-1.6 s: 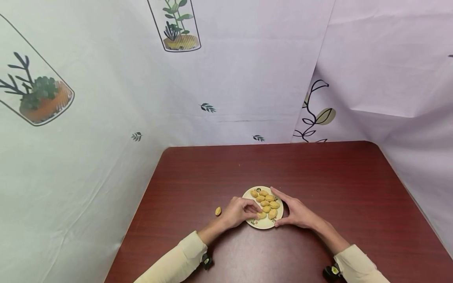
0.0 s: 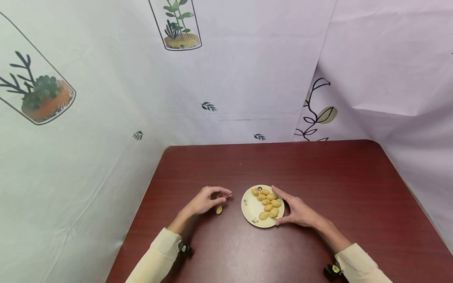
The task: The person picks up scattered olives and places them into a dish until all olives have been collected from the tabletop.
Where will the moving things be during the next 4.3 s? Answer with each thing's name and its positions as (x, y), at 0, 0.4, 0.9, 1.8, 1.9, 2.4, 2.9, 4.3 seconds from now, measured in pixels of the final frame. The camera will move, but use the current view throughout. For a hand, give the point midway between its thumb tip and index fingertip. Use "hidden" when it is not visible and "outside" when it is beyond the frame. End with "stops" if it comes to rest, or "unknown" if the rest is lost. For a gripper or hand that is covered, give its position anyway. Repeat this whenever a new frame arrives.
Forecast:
yellow olive: (219, 210) (219, 210) (219, 210) (221, 208) (222, 207) (232, 198) (244, 197) (257, 206)
left hand: (226, 199) (221, 204) (219, 211) (220, 210) (221, 208) (230, 200) (242, 198) (255, 207)

